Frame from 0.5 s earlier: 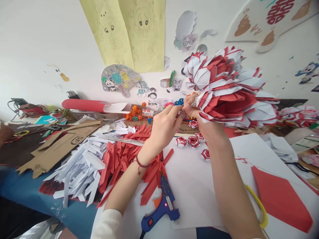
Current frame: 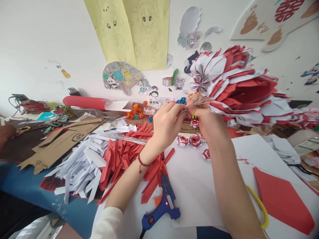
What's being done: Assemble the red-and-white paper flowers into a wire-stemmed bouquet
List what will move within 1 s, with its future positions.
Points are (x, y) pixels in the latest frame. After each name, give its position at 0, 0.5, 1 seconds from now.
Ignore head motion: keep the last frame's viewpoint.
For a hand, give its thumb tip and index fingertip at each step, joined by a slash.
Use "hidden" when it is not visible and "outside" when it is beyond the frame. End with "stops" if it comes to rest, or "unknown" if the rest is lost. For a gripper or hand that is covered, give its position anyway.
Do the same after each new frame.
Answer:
left hand: (184, 111)/(186, 111) (183, 110)/(182, 108) (184, 110)/(181, 115)

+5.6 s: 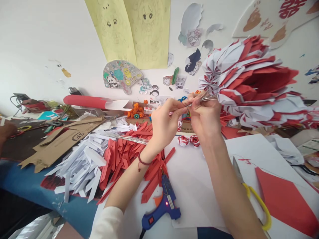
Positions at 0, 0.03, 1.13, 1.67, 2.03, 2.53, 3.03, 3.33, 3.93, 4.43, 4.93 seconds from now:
red-and-white paper flower bouquet: (247, 84) (247, 83) (262, 78) (264, 74) (266, 69) (264, 67) (277, 66) (285, 67) (287, 68) (283, 70) (284, 67)
left hand: (186, 108)/(183, 110) (186, 108)/(183, 110) (189, 113)/(188, 110) (198, 112)/(188, 115) (198, 109)/(191, 114) (196, 112)/(193, 119) (197, 109)/(194, 113) (197, 111)/(195, 114) (192, 117)/(199, 106) (194, 113)/(197, 109) (206, 117)/(200, 122)

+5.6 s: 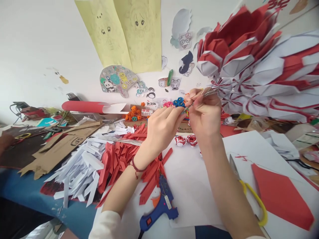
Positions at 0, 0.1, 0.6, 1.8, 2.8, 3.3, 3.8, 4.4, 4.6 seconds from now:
red-and-white paper flower bouquet: (257, 70) (258, 68) (255, 68) (259, 59) (236, 55) (239, 54) (232, 55) (229, 49) (225, 45)
left hand: (186, 115)/(183, 112) (186, 115)/(184, 112) (186, 115)/(185, 117) (187, 116)/(188, 119) (182, 112)/(185, 107) (179, 115)/(186, 109) (181, 118)/(189, 109) (183, 111)/(184, 105) (185, 112)/(186, 107)
right hand: (200, 91)/(197, 102) (198, 92)/(197, 101) (200, 93)/(197, 102) (203, 98)/(203, 103) (184, 94)/(189, 103) (183, 95)/(189, 104) (180, 96)/(188, 107) (188, 95)/(184, 98) (185, 96)/(189, 103)

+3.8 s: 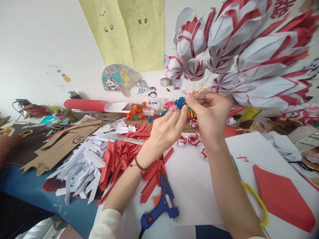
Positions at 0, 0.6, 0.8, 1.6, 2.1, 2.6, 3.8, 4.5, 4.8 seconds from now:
red-and-white paper flower bouquet: (239, 54) (236, 48) (233, 44) (232, 47) (237, 47) (242, 51) (243, 63) (225, 60) (230, 57)
left hand: (184, 117)/(193, 108) (187, 110)/(189, 105) (189, 111)/(190, 106) (184, 113)/(190, 108) (190, 110)/(190, 108) (192, 113)/(190, 108) (187, 119)/(199, 113) (193, 117)/(194, 122) (193, 121)/(194, 123)
right hand: (185, 95)/(192, 107) (192, 95)/(188, 97) (190, 95)/(193, 103) (188, 94)/(194, 104) (188, 91)/(193, 104) (190, 93)/(197, 108) (187, 94)/(200, 111) (188, 102)/(199, 114) (190, 105)/(199, 116)

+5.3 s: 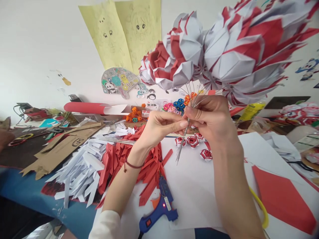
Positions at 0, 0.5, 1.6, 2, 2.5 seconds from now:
red-and-white paper flower bouquet: (222, 56) (221, 57) (208, 62) (207, 64) (222, 71)
right hand: (183, 108)/(195, 119) (181, 107)/(194, 119) (179, 107)/(194, 118) (177, 105)/(193, 117) (186, 101)/(200, 112)

